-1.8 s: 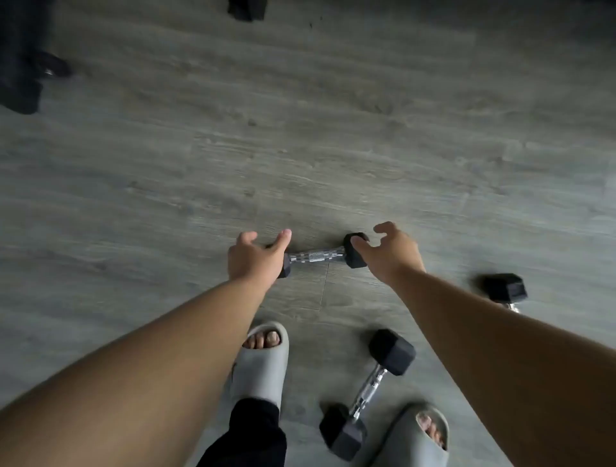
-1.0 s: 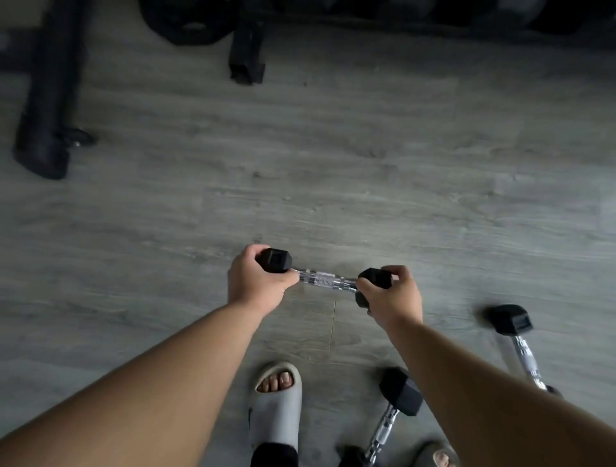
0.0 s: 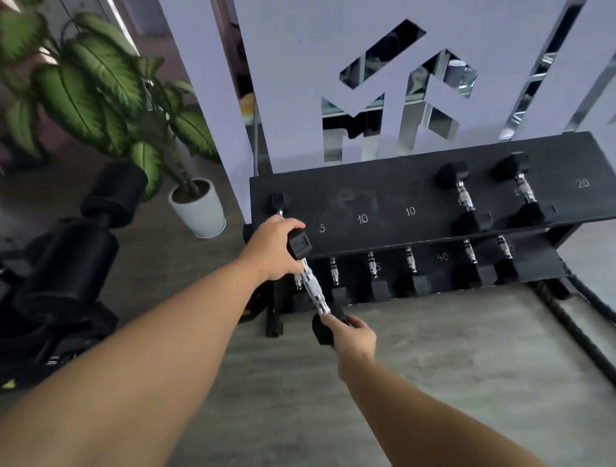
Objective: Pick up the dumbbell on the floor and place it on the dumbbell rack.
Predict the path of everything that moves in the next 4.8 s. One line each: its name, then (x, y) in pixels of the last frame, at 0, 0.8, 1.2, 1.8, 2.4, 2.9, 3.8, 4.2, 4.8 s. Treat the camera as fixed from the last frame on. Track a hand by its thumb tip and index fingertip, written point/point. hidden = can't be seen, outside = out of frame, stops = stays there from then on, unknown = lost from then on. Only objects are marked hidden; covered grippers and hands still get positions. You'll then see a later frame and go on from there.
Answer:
small black hex dumbbell: (314, 287) (325, 212) (321, 218) (321, 227) stops
medium black hex dumbbell: (280, 214) (280, 214) (280, 214) (280, 214) (280, 211) (278, 213) (281, 231) (276, 227) (339, 188)
left hand: (301, 267)/(302, 226) (321, 191)/(326, 172) (317, 199)/(323, 184) (316, 210)/(322, 197) (288, 185)/(289, 174) (280, 195)/(281, 183) (279, 211)/(282, 195) (273, 207)/(273, 193) (334, 171)/(331, 157)
right hand: (321, 315)/(341, 317) (324, 230)/(339, 241) (319, 229)/(334, 241) (324, 236)/(338, 239) (333, 216)/(340, 213) (298, 226)/(307, 224) (280, 235)/(295, 256) (276, 231)/(292, 250) (341, 194)/(357, 217)

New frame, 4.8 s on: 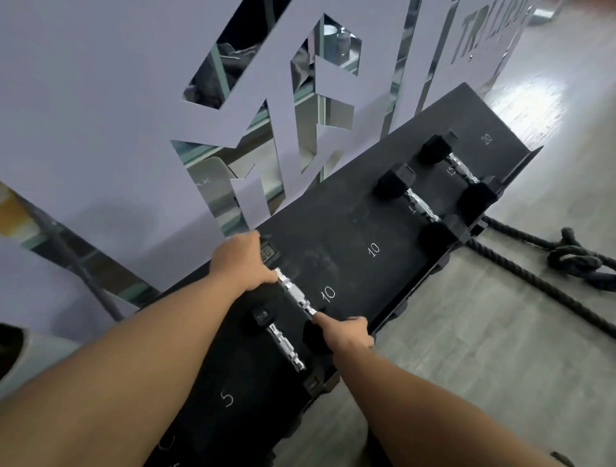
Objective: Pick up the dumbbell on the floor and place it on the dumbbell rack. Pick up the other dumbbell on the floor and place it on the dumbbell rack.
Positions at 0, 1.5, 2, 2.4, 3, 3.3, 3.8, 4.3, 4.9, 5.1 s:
medium black hex dumbbell: (295, 294) (384, 249) stops
left hand: (278, 276)/(256, 250) (375, 201)/(358, 193) (568, 228)/(503, 197) unknown
right hand: (313, 311)/(344, 322) (435, 210)/(436, 203) outside unknown

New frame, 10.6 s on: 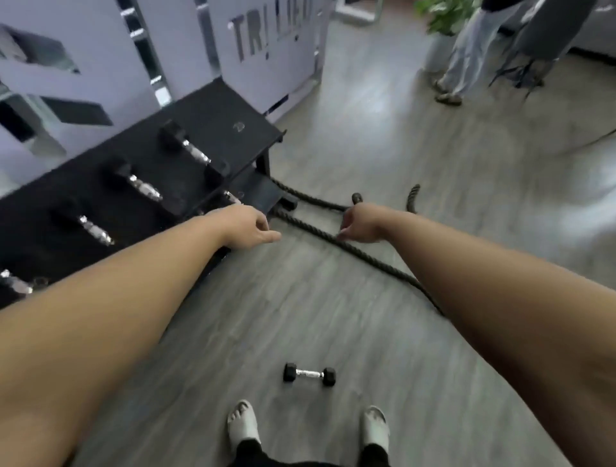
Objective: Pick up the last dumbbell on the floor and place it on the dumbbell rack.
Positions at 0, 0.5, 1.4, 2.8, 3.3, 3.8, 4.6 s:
small black hex dumbbell: (309, 375) (309, 375) (309, 373) outside outside outside outside
left hand: (283, 235)/(266, 239) (307, 335)/(293, 334) (298, 375)/(289, 362) outside outside outside outside
right hand: (334, 234)/(344, 234) (340, 331)/(343, 328) (320, 376)/(329, 371) outside outside outside outside

